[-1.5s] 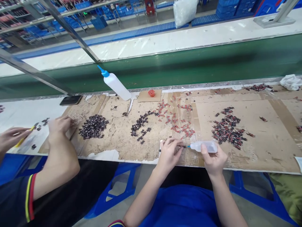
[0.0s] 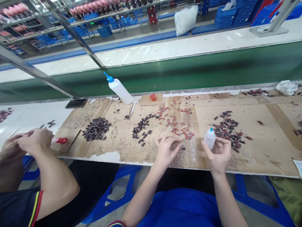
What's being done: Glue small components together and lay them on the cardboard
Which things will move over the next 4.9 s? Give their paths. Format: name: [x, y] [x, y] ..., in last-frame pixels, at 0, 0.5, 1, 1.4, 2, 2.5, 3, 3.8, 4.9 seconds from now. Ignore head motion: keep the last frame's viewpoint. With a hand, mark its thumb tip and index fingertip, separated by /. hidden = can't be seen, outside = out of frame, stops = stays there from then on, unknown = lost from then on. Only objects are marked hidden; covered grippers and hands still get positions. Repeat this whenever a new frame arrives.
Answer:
small glue bottle with blue tip: [209, 139] [204, 139] [204, 139] [204, 139] [204, 139] [204, 139] [204, 139] [204, 139] [217, 143]
small dark component: [183, 149] [183, 149] [183, 149] [183, 149] [185, 151] [185, 152] [185, 153] [192, 154] hidden
small red component: hidden hidden [192, 149] [189, 150] [188, 151] [187, 152] [187, 153] [193, 154] hidden
left hand: [180, 145]/[181, 143] [181, 142]/[184, 145] [179, 149]/[183, 146] [179, 148]/[183, 149] [182, 151]/[187, 150] [183, 152]/[187, 152] [184, 155]/[188, 154] [190, 155]/[194, 155] [185, 145]/[186, 145]
right hand: [202, 141]/[214, 139] [198, 148]/[215, 143] [194, 150]/[191, 149] [190, 151]/[189, 151] [187, 152]/[186, 151] [188, 154]/[186, 153] [188, 155]/[185, 153] [191, 156]/[192, 155] [211, 144]/[215, 144]

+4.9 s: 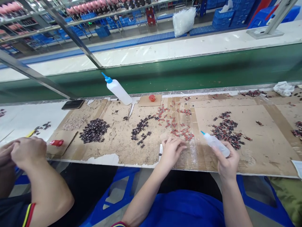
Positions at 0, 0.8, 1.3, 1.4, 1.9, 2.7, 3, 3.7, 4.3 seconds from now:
small glue bottle with blue tip: [216, 144] [200, 147] [202, 147] [201, 147] [209, 144] [204, 134] stops
small red component: hidden hidden hidden hidden hidden hidden [195, 146] [191, 146] [189, 146]
left hand: [185, 146]/[185, 147] [181, 149]/[183, 146] [180, 149]/[184, 147] [181, 148]/[183, 146] [180, 149]/[183, 147] [188, 140]/[192, 141] [193, 147]/[195, 149] [181, 148]/[184, 145] [185, 148]/[189, 147]
right hand: [210, 145]/[215, 145] [197, 144]/[200, 151] [199, 143]/[201, 149] [198, 143]/[200, 150] [207, 141]/[209, 143] [204, 147]/[209, 143] [197, 147]/[192, 147] [192, 147]/[191, 145] [188, 147]/[187, 147]

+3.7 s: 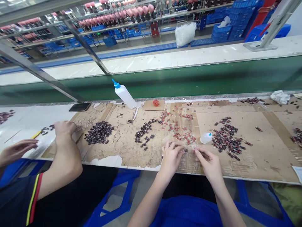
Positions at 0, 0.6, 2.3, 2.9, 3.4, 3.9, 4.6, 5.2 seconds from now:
small glue bottle with blue tip: [206, 138] [206, 138] [210, 140] [208, 150] [202, 151] [203, 151] [210, 140] [205, 136]
left hand: [183, 152]/[185, 149] [187, 151]/[191, 151] [178, 149]/[183, 150] [183, 154]/[187, 151] [183, 153]/[186, 151] [184, 153]/[186, 151] [177, 145]/[181, 143] [179, 141]/[182, 141]
right hand: [195, 150]/[193, 149] [191, 151]/[189, 151] [204, 144]/[211, 142] [205, 148]/[206, 152] [199, 149]/[201, 156] [200, 148]/[200, 152] [203, 142]/[213, 137] [199, 142]/[212, 134]

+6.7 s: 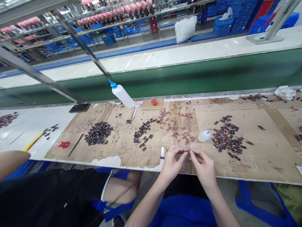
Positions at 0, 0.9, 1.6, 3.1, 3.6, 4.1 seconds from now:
small glue bottle with blue tip: [204, 136] [204, 136] hidden [200, 148] [209, 145] [203, 140]
left hand: [186, 153]/[189, 151] [167, 152]/[170, 149] [182, 151]/[182, 153] [181, 153]/[183, 150] [182, 152]/[183, 149] [178, 142]/[180, 143]
right hand: [190, 152]/[187, 151] [222, 145]/[224, 140] unknown

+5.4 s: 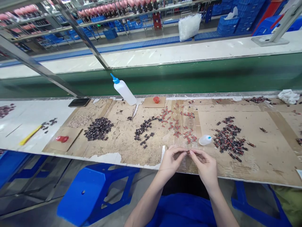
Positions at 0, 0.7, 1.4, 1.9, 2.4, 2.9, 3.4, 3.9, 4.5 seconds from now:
small glue bottle with blue tip: [205, 140] [205, 140] [205, 140] [206, 139] [206, 140] [204, 144] [205, 145] [209, 141] [212, 142]
loose bunch of dark components: [144, 131] [144, 131] [144, 131] [145, 135] [147, 148] [149, 143] stops
left hand: [186, 153]/[190, 152] [187, 154]/[189, 154] [152, 139]/[153, 136] [156, 127]/[158, 118] [163, 133]/[167, 127] [160, 126]/[162, 125] [159, 127]/[160, 128] [159, 126]/[161, 127] [162, 122]/[165, 124]
right hand: [190, 153]/[189, 151] [190, 154]/[189, 152] [212, 145]/[220, 137] [199, 143]/[210, 131] [201, 143]/[206, 137] [199, 146]/[202, 143] [199, 147]/[201, 142] [203, 144]/[206, 139] [206, 144]/[208, 138]

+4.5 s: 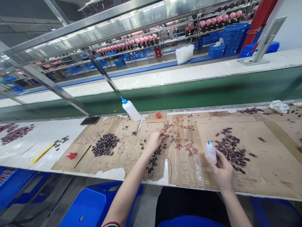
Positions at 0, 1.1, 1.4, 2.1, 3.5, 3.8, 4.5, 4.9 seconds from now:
small glue bottle with blue tip: [211, 153] [202, 160] [199, 160] [200, 160] [205, 144] stops
left hand: [164, 136]/[166, 137] [182, 163]/[182, 158] [182, 163]/[182, 157] [182, 162]/[182, 157] [195, 154]/[198, 155] [185, 159]/[184, 154] [183, 162]/[186, 161] [186, 163]/[189, 162]
right hand: [206, 155]/[208, 150] [200, 158]/[200, 159] [198, 158]/[200, 165] [198, 158]/[202, 167] unknown

